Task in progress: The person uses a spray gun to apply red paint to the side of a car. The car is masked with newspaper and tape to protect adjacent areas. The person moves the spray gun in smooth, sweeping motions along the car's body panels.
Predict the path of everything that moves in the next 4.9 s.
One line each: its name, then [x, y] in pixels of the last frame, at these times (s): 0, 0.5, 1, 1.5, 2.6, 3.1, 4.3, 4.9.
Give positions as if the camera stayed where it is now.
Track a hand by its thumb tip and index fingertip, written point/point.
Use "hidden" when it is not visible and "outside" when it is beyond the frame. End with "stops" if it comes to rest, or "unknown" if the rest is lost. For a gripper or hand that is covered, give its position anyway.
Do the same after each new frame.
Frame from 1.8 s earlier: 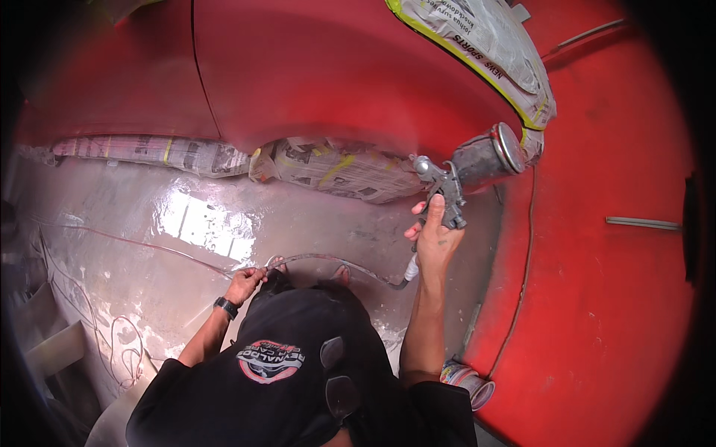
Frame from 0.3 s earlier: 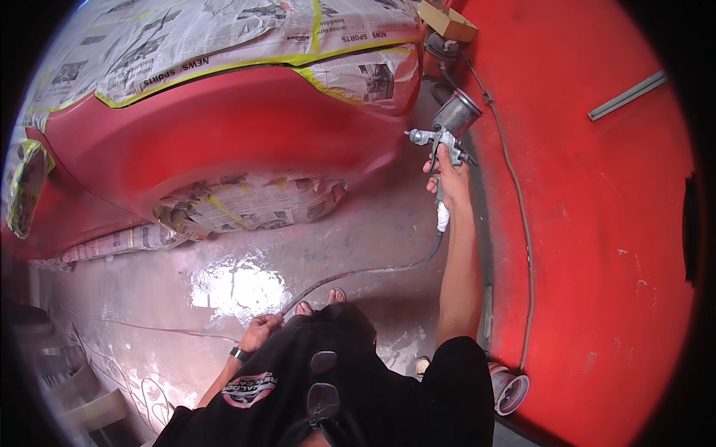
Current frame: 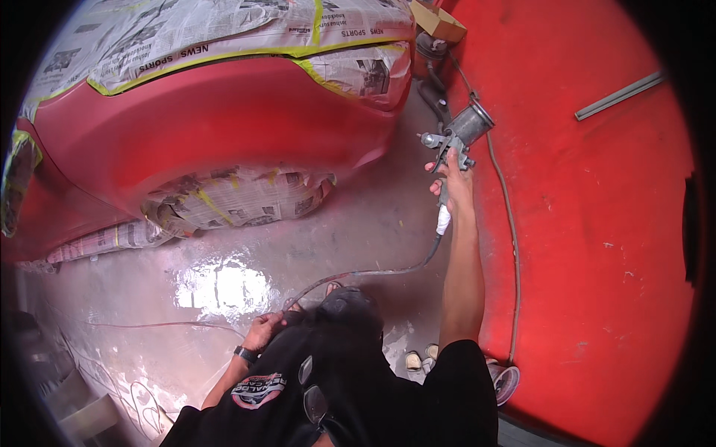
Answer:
metal spray gun with paint cup: [456, 140] [461, 121] [442, 94] [439, 99] [441, 175] [406, 182] [433, 188] [386, 213]
long air hose: [358, 273] [402, 243] [424, 217] [411, 221] [391, 253] [372, 262] [375, 267] [341, 288]
left hand: [280, 313]/[283, 325] [337, 299]/[340, 311] [370, 289]/[375, 299] [353, 296]/[357, 306] [350, 314]/[352, 329] [339, 322]/[341, 336] [344, 330]/[347, 342] [322, 349]/[327, 362]
right hand: [452, 145]/[440, 157] [459, 126]/[451, 139] [450, 101]/[436, 115] [444, 113]/[430, 126] [436, 185]/[429, 192] [410, 197]/[400, 206] [424, 196]/[419, 203] [387, 222]/[375, 227]

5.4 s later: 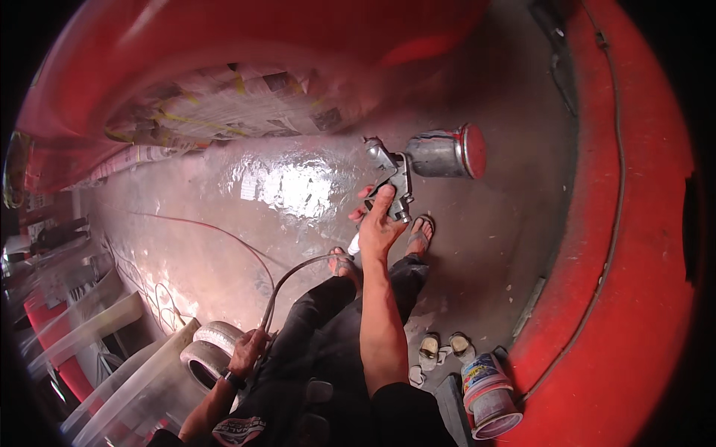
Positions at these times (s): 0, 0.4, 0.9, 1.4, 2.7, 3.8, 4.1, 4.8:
metal spray gun with paint cup: [405, 164] [409, 156] [459, 145] [532, 104] [509, 111] [537, 38] [534, 47] [539, 46]
long air hose: [295, 269] [302, 267] [347, 264] [433, 235] [421, 195] [531, 131] [529, 139] [541, 144]
left hand: [259, 329]/[269, 342] [266, 325]/[272, 338] [290, 320]/[291, 334] [336, 305]/[334, 318] [409, 278]/[397, 299] [481, 221]/[475, 248] [480, 223]/[472, 251] [496, 222]/[488, 245]
right hand: [387, 184]/[372, 189] [390, 182]/[379, 186] [454, 167]/[438, 175] [531, 123]/[516, 132] [529, 144]/[519, 140] [539, 41]/[527, 51] [538, 51]/[526, 62] [544, 54]/[537, 67]

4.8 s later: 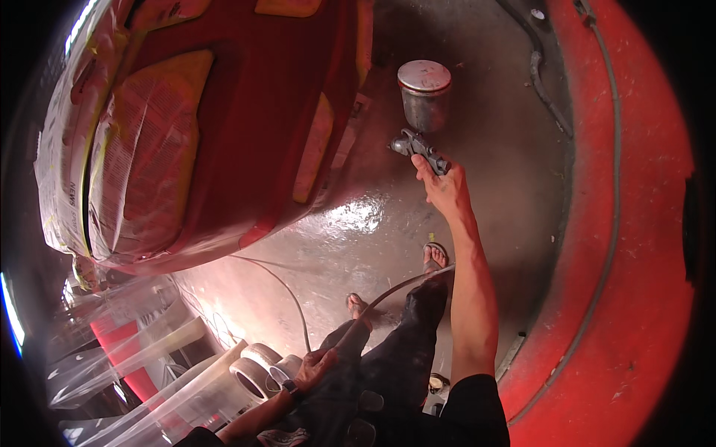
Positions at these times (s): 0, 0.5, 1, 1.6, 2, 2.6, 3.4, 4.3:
metal spray gun with paint cup: [420, 133] [416, 149] [413, 151] [419, 174] [380, 230] [297, 309] [319, 282] [311, 301]
long air hose: [383, 296] [375, 297] [365, 308] [358, 311] [349, 337] [318, 365] [307, 363] [305, 352]
left hand: [334, 353]/[337, 362] [326, 352]/[327, 363] [319, 348]/[322, 357] [317, 345]/[319, 353] [316, 356]/[319, 365] [306, 372]/[311, 378] [289, 372]/[294, 377] [282, 366]/[280, 370]
right hand: [415, 156]/[423, 165] [411, 166]/[413, 174] [406, 170]/[408, 176] [416, 202]/[405, 206] [376, 274]/[376, 273] [295, 337]/[310, 330] [307, 312]/[320, 301] [317, 322]/[325, 301]

